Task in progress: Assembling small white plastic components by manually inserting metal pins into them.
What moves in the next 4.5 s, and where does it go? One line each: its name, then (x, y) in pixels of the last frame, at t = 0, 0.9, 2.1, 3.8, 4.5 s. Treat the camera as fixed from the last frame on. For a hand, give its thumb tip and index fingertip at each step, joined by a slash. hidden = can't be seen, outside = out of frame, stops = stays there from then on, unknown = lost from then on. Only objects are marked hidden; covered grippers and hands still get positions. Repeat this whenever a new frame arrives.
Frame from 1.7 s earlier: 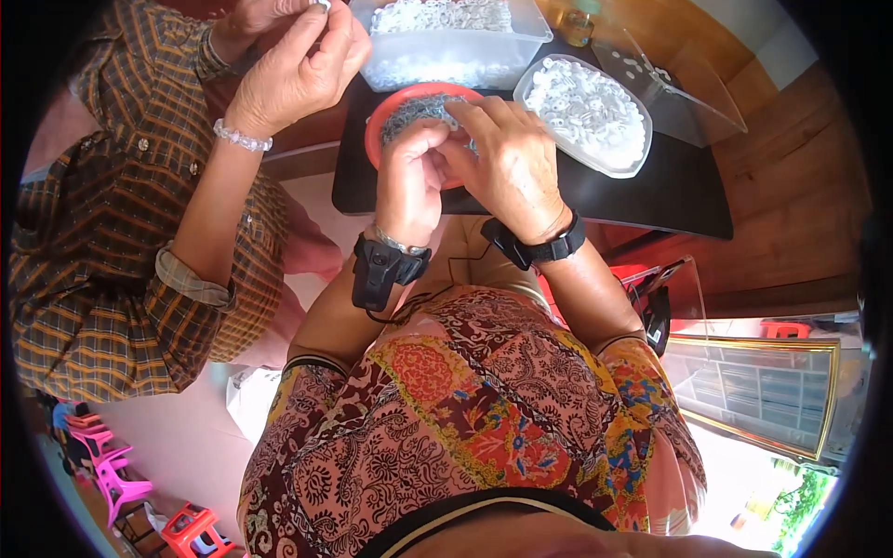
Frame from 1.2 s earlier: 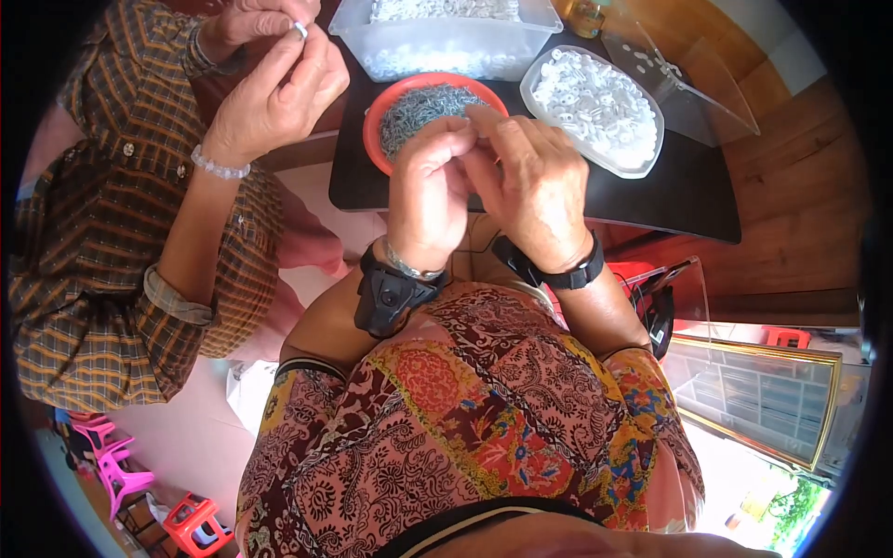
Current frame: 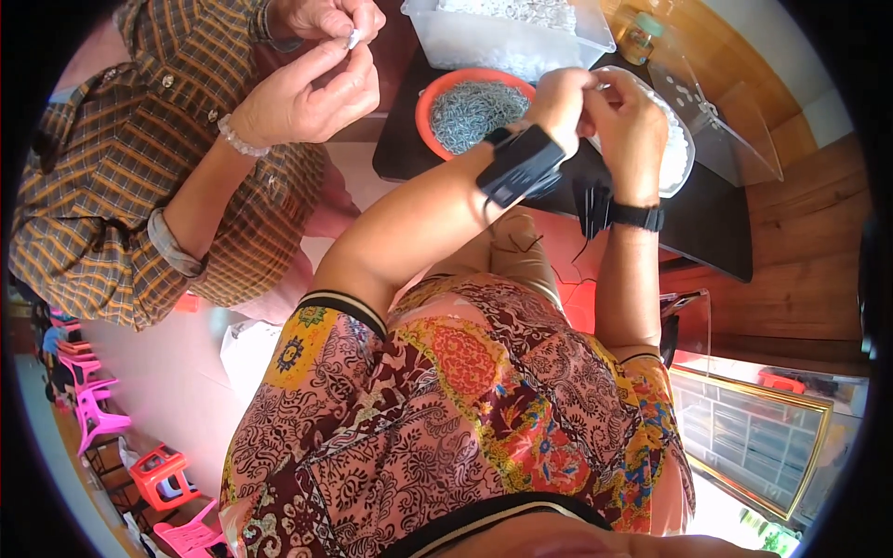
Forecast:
left hand: (586, 80)/(603, 89) (391, 124)/(400, 130) (401, 123)/(405, 130) (404, 133)/(409, 139) unknown
right hand: (593, 92)/(597, 79) (542, 178)/(546, 179) (542, 182)/(545, 184) (507, 41)/(492, 39) (514, 45)/(497, 45)

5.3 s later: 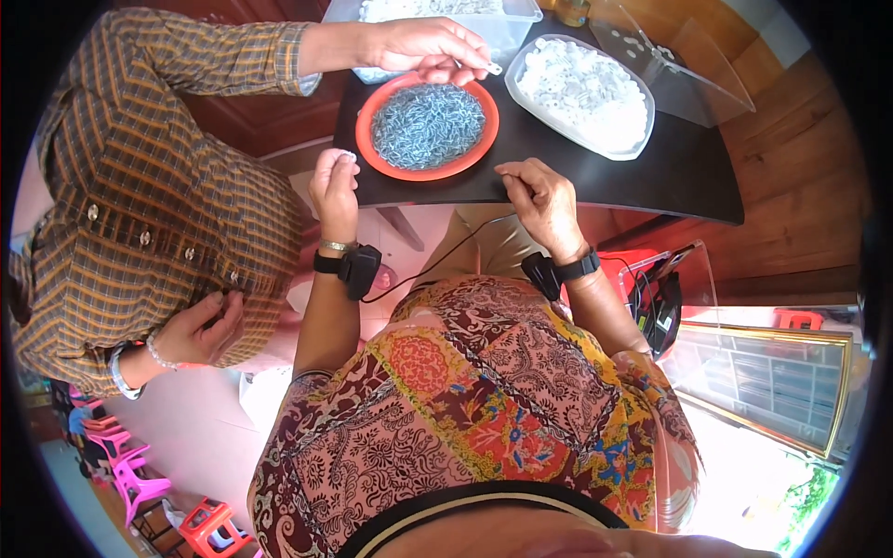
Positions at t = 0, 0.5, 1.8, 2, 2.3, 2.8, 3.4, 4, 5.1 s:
small white plastic insert: (347, 156) (345, 161) (407, 168) (404, 166) (385, 173) (398, 176) (400, 180) (402, 188) (403, 193)
left hand: (344, 156)/(352, 157) (340, 162)/(346, 160) (398, 162)/(410, 170) (396, 162)/(408, 173) (377, 167)/(389, 176) (390, 172)/(402, 182) (391, 175)/(401, 187) (395, 183)/(403, 196) (397, 188)/(405, 200)
right hand: (513, 177)/(506, 170) (566, 140)/(564, 128) (532, 89)/(523, 82) (530, 90)/(531, 86) (547, 69)/(548, 71) (551, 86)/(543, 79) (545, 81)/(544, 72) (555, 67)/(564, 61) (557, 69)/(561, 69)

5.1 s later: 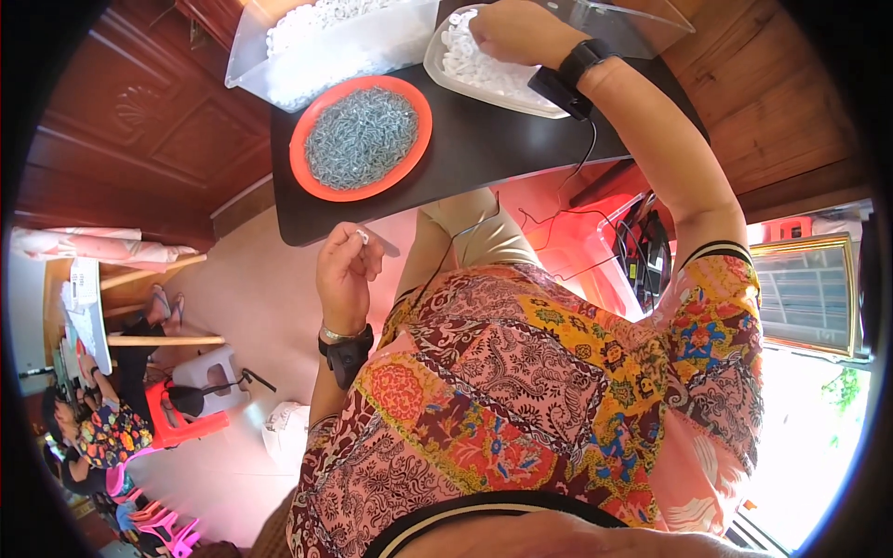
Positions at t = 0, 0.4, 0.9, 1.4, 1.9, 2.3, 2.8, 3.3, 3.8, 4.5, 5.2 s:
small white plastic insert: (361, 236) (370, 234) (369, 236) (375, 233) (375, 231) (361, 228) (348, 227) (355, 227) (337, 171) (390, 177) (397, 184)
left hand: (353, 233)/(366, 242) (360, 229)/(373, 238) (361, 231)/(372, 241) (367, 228)/(381, 239) (366, 226)/(380, 236) (354, 227)/(367, 234) (339, 227)/(353, 232) (346, 226)/(361, 232) (329, 173)/(349, 181) (388, 176)/(394, 182) (396, 186)/(402, 195)
right hand: (488, 41)/(491, 40) (554, 83)/(545, 60) (517, 31)/(515, 26) (535, 75)/(534, 66) (522, 53)/(532, 49) (424, 96)/(418, 86) (384, 145)/(385, 138) (380, 139)/(382, 132) (360, 116)/(372, 123) (400, 164)/(403, 169) (406, 170)/(407, 171)

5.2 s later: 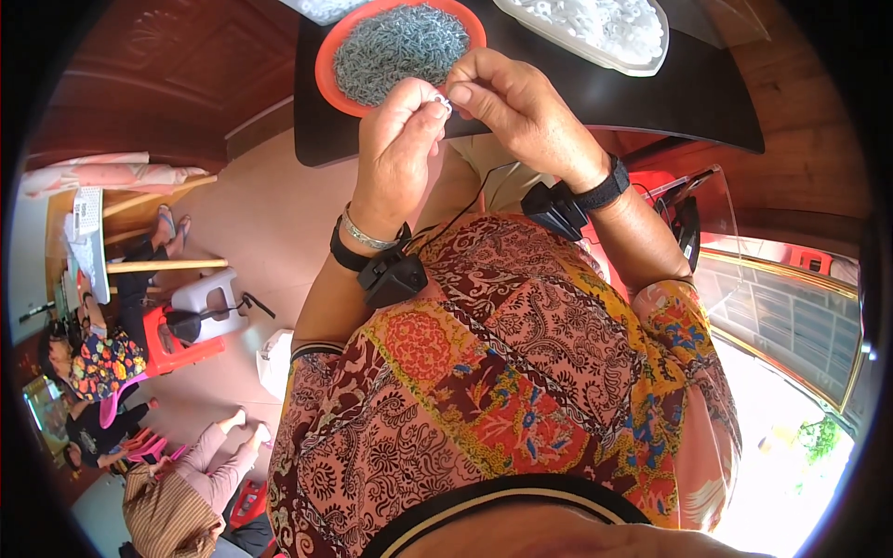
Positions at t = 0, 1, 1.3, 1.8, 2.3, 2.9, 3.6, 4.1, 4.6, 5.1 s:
small white plastic insert: (442, 105) (440, 107) (441, 109) (425, 106) (409, 104) (428, 118) (432, 95) (438, 105) (447, 111) (456, 111)
small white two-hole plastic shell: hidden hidden hidden hidden hidden hidden (469, 72) (458, 83) (448, 95) (456, 100)
left hand: (442, 107)/(446, 118) (438, 107)/(441, 122) (439, 108)/(439, 124) (437, 114)/(431, 129) (401, 103)/(416, 115) (419, 116)/(430, 127) (420, 93)/(437, 104) (430, 103)/(440, 118) (439, 108)/(448, 121) (439, 107)/(455, 113)
right hand: (455, 91)/(455, 94) (452, 97)/(451, 99) (451, 99)/(450, 98) (448, 109)/(452, 114) (597, 8)/outside outside (482, 76)/(456, 57) (475, 90)/(457, 68) (465, 103)/(447, 84) (457, 127)/(452, 88)

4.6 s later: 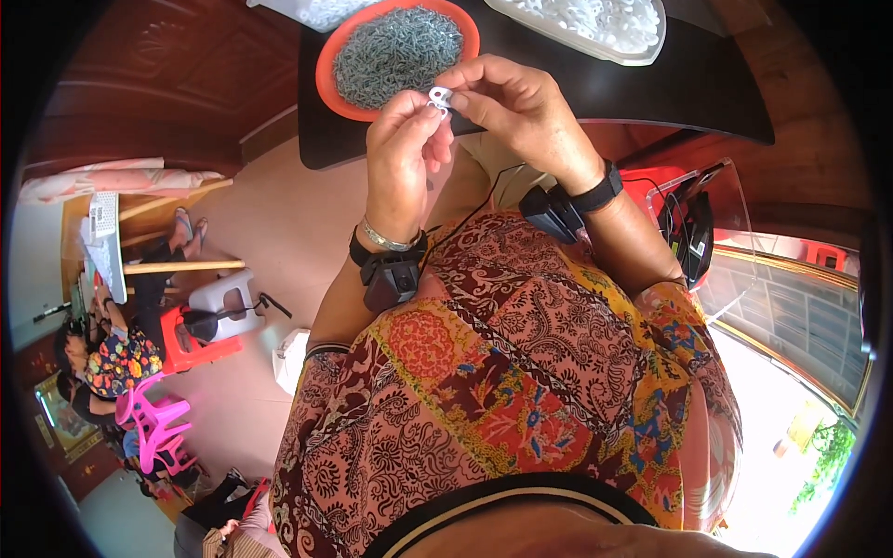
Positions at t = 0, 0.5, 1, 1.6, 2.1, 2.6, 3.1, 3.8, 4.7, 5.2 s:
small white plastic insert: (440, 110) (450, 110) (455, 120) (443, 129) (446, 136) (446, 150) (450, 151) hidden hidden hidden
small white two-hole plastic shell: (440, 95) (448, 99) (455, 106) (442, 116) (444, 124) (446, 139) (449, 141) hidden hidden hidden
left hand: (432, 108)/(442, 120) (432, 107)/(449, 112) (441, 122)/(433, 95) (441, 135)/(425, 103) (448, 145)/(432, 114) (445, 158)/(430, 127) (447, 158)/(436, 128) (457, 124)/(458, 114) (454, 130)/(453, 131) (449, 135)/(448, 135)
right hand: (456, 102)/(438, 83) (451, 125)/(444, 88) (468, 131)/(449, 92) (455, 142)/(429, 103) (459, 149)/(434, 114) (461, 165)/(438, 132) (463, 165)/(442, 135) (491, 113)/(480, 101) outside outside

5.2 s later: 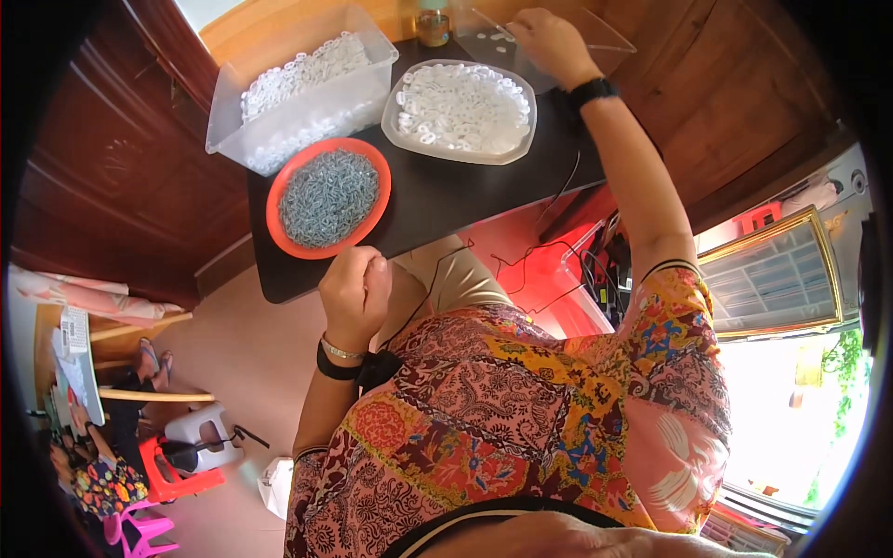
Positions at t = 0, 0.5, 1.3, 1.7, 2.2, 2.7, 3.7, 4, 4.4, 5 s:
shallow oval tub of white plastic parts: (459, 110) (459, 110) (459, 110) (459, 110) (459, 110) (451, 126) (447, 131) (447, 131) (457, 131) (454, 146)
small white plastic piece: hidden hidden hidden hidden hidden hidden (425, 208) (460, 211) (486, 197) (380, 234)
left hand: (378, 260)/(378, 260) (384, 256)/(384, 259) (385, 258)/(383, 259) (386, 261)/(384, 262) (434, 213)/(433, 190) (459, 199)/(453, 164) (345, 232)/(357, 235) (398, 195)/(394, 177) (421, 198)/(417, 178) (379, 243)/(382, 242)
right hand: (513, 31)/(515, 26) (540, 41)/(543, 42) (507, 32)/(510, 40) (495, 33)/(496, 40) (519, 26)/(523, 30) (509, 28)/(512, 32) (433, 218)/(434, 218) (470, 216)/(470, 216) (495, 200)/(494, 201) (391, 230)/(385, 235)

